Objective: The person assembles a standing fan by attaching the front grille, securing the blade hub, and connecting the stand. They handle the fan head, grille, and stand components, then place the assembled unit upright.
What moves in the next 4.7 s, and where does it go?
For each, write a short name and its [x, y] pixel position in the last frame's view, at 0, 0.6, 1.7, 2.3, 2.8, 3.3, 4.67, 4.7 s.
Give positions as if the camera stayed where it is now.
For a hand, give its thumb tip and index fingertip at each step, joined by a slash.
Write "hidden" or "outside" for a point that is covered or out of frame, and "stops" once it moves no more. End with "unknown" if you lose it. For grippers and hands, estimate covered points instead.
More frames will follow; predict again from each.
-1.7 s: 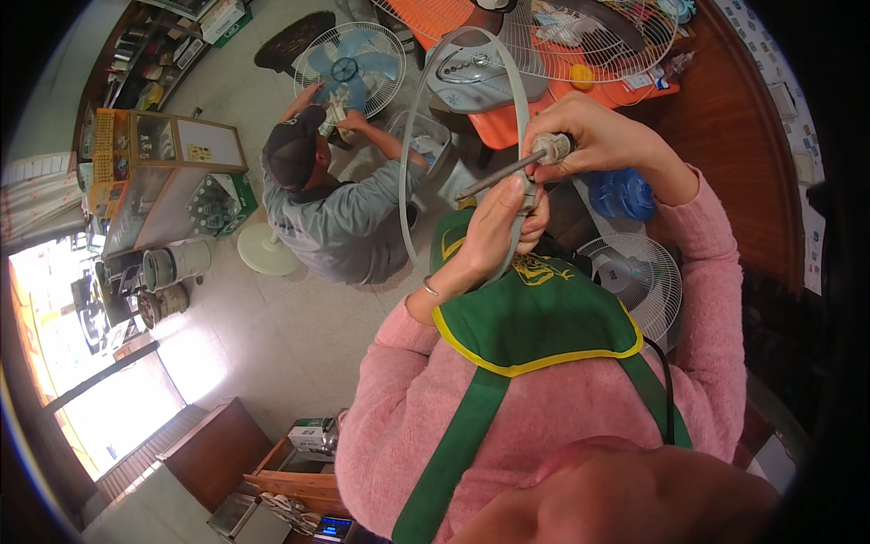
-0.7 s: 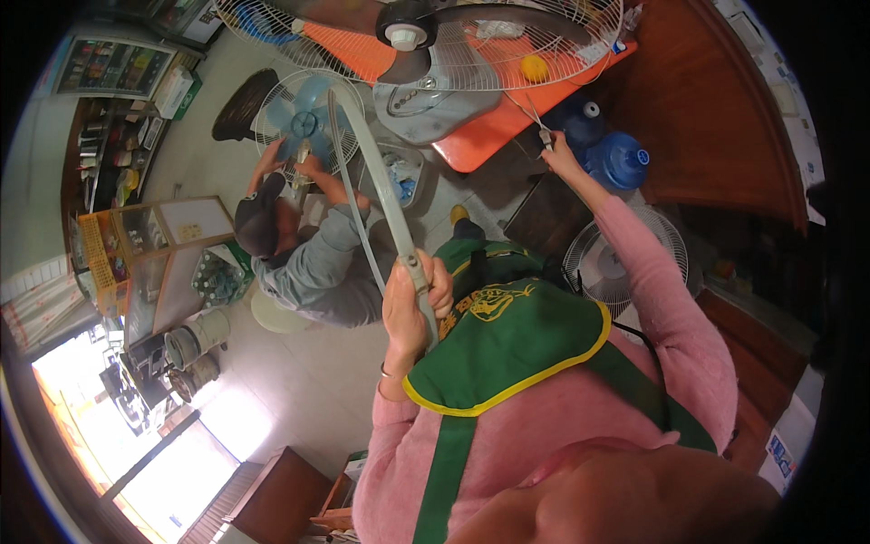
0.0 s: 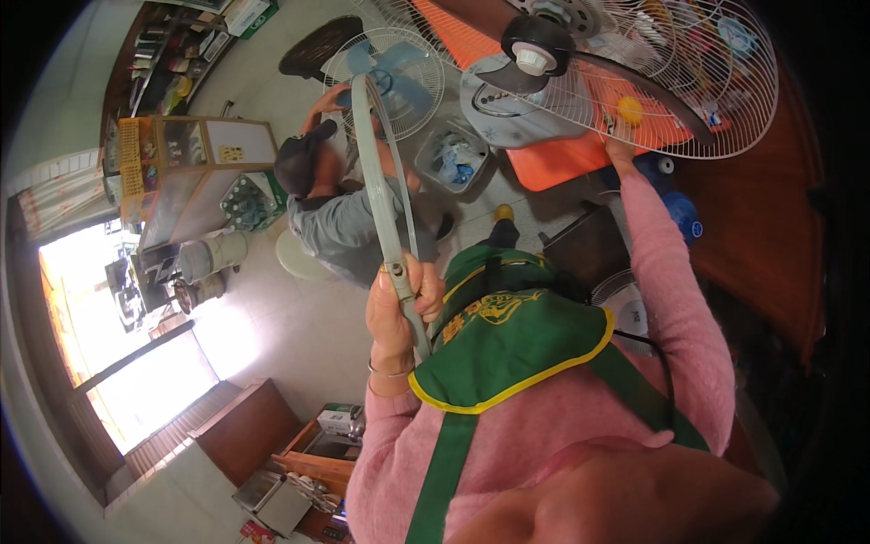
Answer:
grey plastic fan guard ring: [387, 218] [379, 232] [528, 274] [537, 327] [536, 317] [545, 312] [531, 305] [531, 305]
left hand: [372, 270]/[411, 286] [352, 269]/[393, 278] [534, 319]/[536, 305] [516, 329]/[515, 318] [512, 311]/[512, 307] [523, 310]/[518, 307] [520, 298]/[513, 294] [519, 297]/[512, 294]
right hand: [609, 125]/[613, 113] [548, 187]/[557, 163] [560, 304]/[540, 279] [563, 345]/[556, 317] [553, 333]/[554, 310] [544, 329]/[539, 299] [538, 318]/[523, 296] [537, 317]/[521, 296]

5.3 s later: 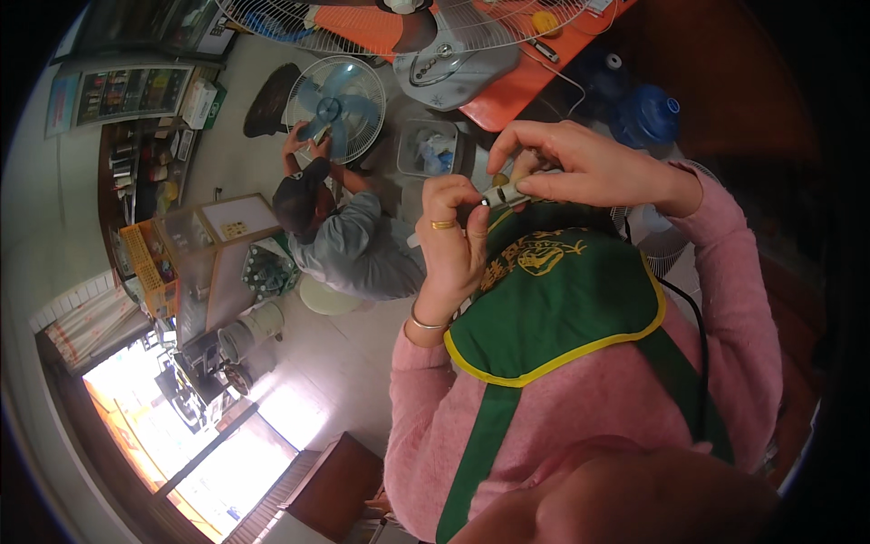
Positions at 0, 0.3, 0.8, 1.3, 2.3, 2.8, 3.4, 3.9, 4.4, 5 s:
grey plastic fan guard ring: [508, 196] [509, 198] [535, 198] [494, 169] [474, 149] [501, 193] [429, 211] [419, 215] [441, 194] [518, 167]
black-handled screwdriver: [541, 48] [541, 48] [541, 48] [544, 46] [640, 112] [617, 129] [586, 198] [528, 203] [562, 163] [597, 167]
left hand: [487, 202]/[473, 192] [499, 213]/[485, 195] [502, 233]/[495, 221] [475, 209]/[464, 195] [382, 178]/[373, 166] [367, 194]/[364, 173] [350, 219]/[347, 200] [358, 225]/[355, 205] [363, 221]/[356, 197] [433, 210]/[420, 195]
right hand: [525, 188]/[499, 171] [529, 189]/[508, 172] [527, 215]/[522, 205] [550, 59]/[557, 57] [653, 128]/[653, 121] [652, 196]/[627, 141] [588, 230]/[549, 198] [562, 225]/[520, 202] [584, 198]/[554, 159] [623, 185]/[604, 143]

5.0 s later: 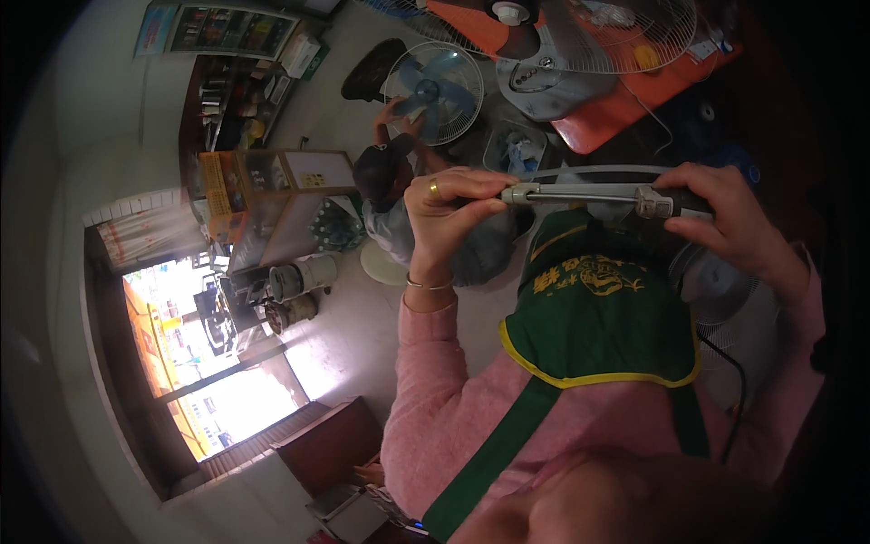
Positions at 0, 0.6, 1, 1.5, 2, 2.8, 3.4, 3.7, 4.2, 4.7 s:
grey plastic fan guard ring: [585, 188] [587, 191] [588, 194] [594, 227] [595, 223] [595, 234] [597, 207] [599, 234] [596, 190] [546, 146]
black-handled screwdriver: [642, 203] [651, 211] [658, 209] [663, 232] [660, 243] [665, 254] [666, 231] [669, 264] [729, 221] [648, 98]
left hand: [505, 206]/[497, 190] [515, 207]/[510, 185] [512, 206]/[504, 192] [518, 221]/[512, 206] [520, 216]/[517, 202] [526, 226]/[520, 213] [523, 213]/[520, 200] [540, 233]/[540, 216] [522, 202]/[522, 169] [479, 173]/[469, 147]
right hand: [669, 228]/[661, 186] [676, 242]/[668, 206] [682, 229]/[683, 189] [688, 253]/[681, 221] [694, 259]/[681, 248] [690, 240]/[680, 243] [684, 252]/[682, 217] [690, 247]/[674, 276] [743, 218]/[736, 225] [648, 108]/[653, 94]

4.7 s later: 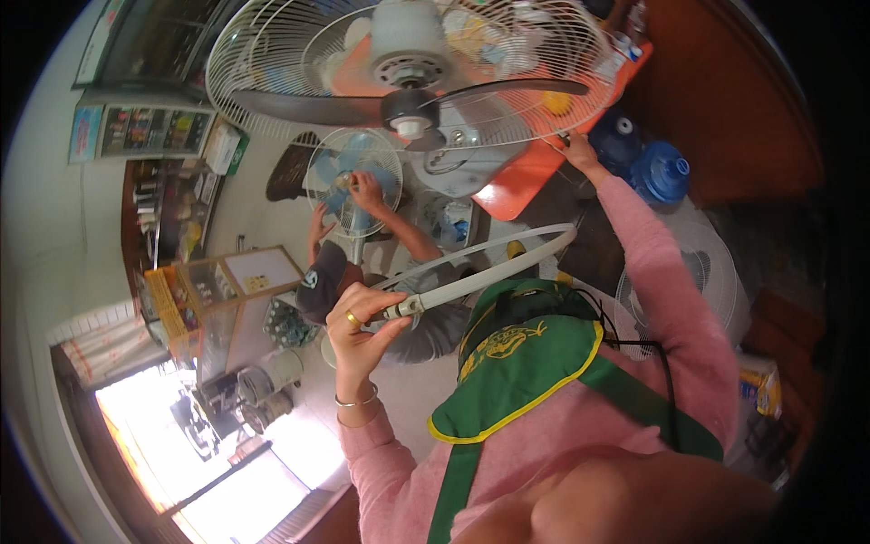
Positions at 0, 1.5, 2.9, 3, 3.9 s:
grey plastic fan guard ring: [469, 273] [470, 189] [392, 48] [392, 47] [390, 60]
left hand: [413, 316]/[399, 295] [328, 217]/[318, 209] [270, 129]/[268, 117] [269, 130]/[266, 119] [266, 135]/[265, 125]
right hand: [563, 147]/[566, 131] [645, 130]/[636, 104] outside [633, 2]/outside [639, 35]/outside

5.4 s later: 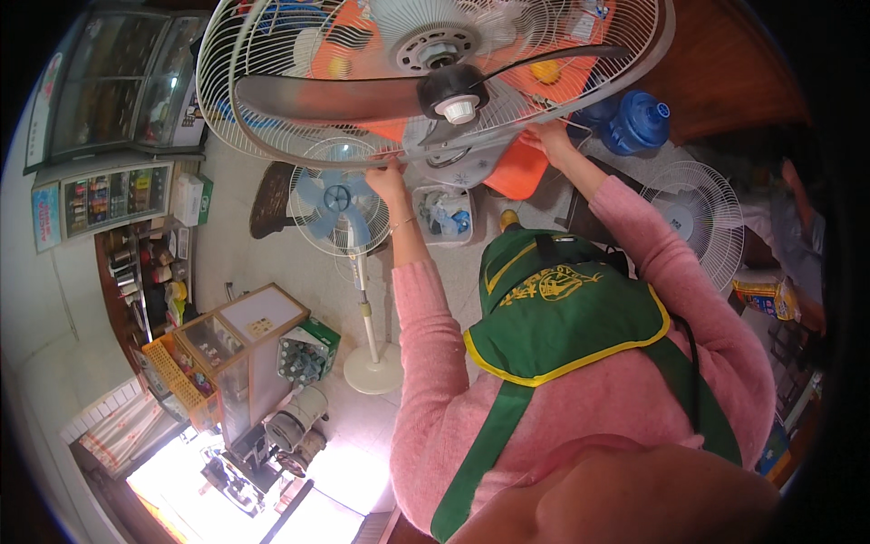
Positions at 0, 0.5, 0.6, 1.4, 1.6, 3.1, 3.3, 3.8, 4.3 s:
grey plastic fan guard ring: [446, 63] [443, 64] [443, 64] [434, 65] [432, 64] [432, 38] [430, 47] [433, 56] [439, 63]
left hand: [394, 155]/[385, 148] [391, 152]/[384, 146] [391, 152]/[385, 146] [385, 147]/[379, 145] [384, 146]/[379, 145] [380, 146]/[376, 147] [380, 145]/[376, 144] [384, 143]/[377, 142] [389, 147]/[382, 147]
right hand: [525, 121]/[527, 120] [527, 118]/[527, 121] [526, 117]/[526, 121] [528, 123]/[527, 116] [528, 123]/[527, 119] [640, 58]/[635, 43] [642, 65]/[639, 48] [639, 65]/[643, 46] [640, 57]/[642, 40]

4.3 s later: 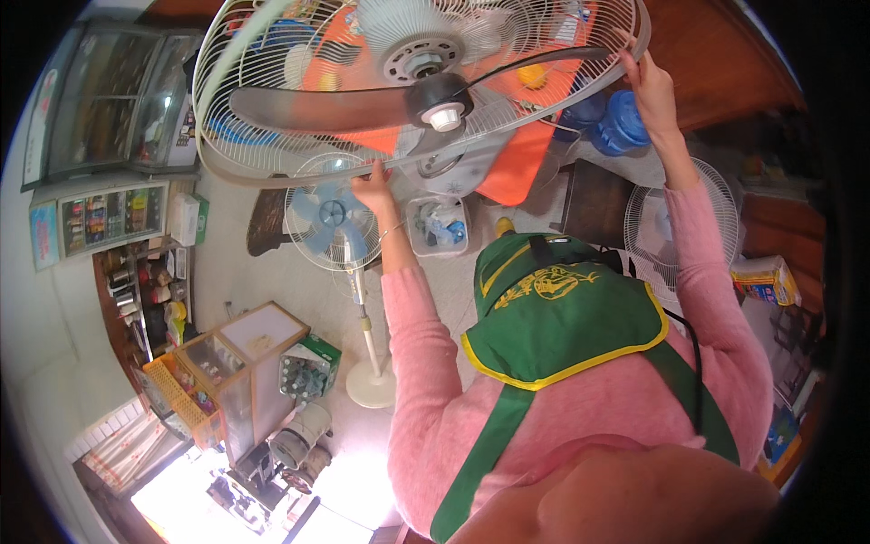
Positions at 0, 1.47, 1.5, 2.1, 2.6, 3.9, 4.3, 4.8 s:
grey plastic fan guard ring: [421, 73] [411, 54] [410, 54] [414, 50] [416, 66] [407, 57] [410, 49] [409, 66]
left hand: [378, 160]/[371, 160] [379, 162]/[373, 163] [378, 162]/[373, 163] [376, 158]/[378, 162] [321, 162]/[332, 162] [216, 124]/[210, 112] [221, 131]/[216, 119] [225, 132]/[219, 120]
right hand: [621, 52]/[623, 34] [616, 37]/[610, 23] [616, 37]/[611, 23] outside outside outside outside outside

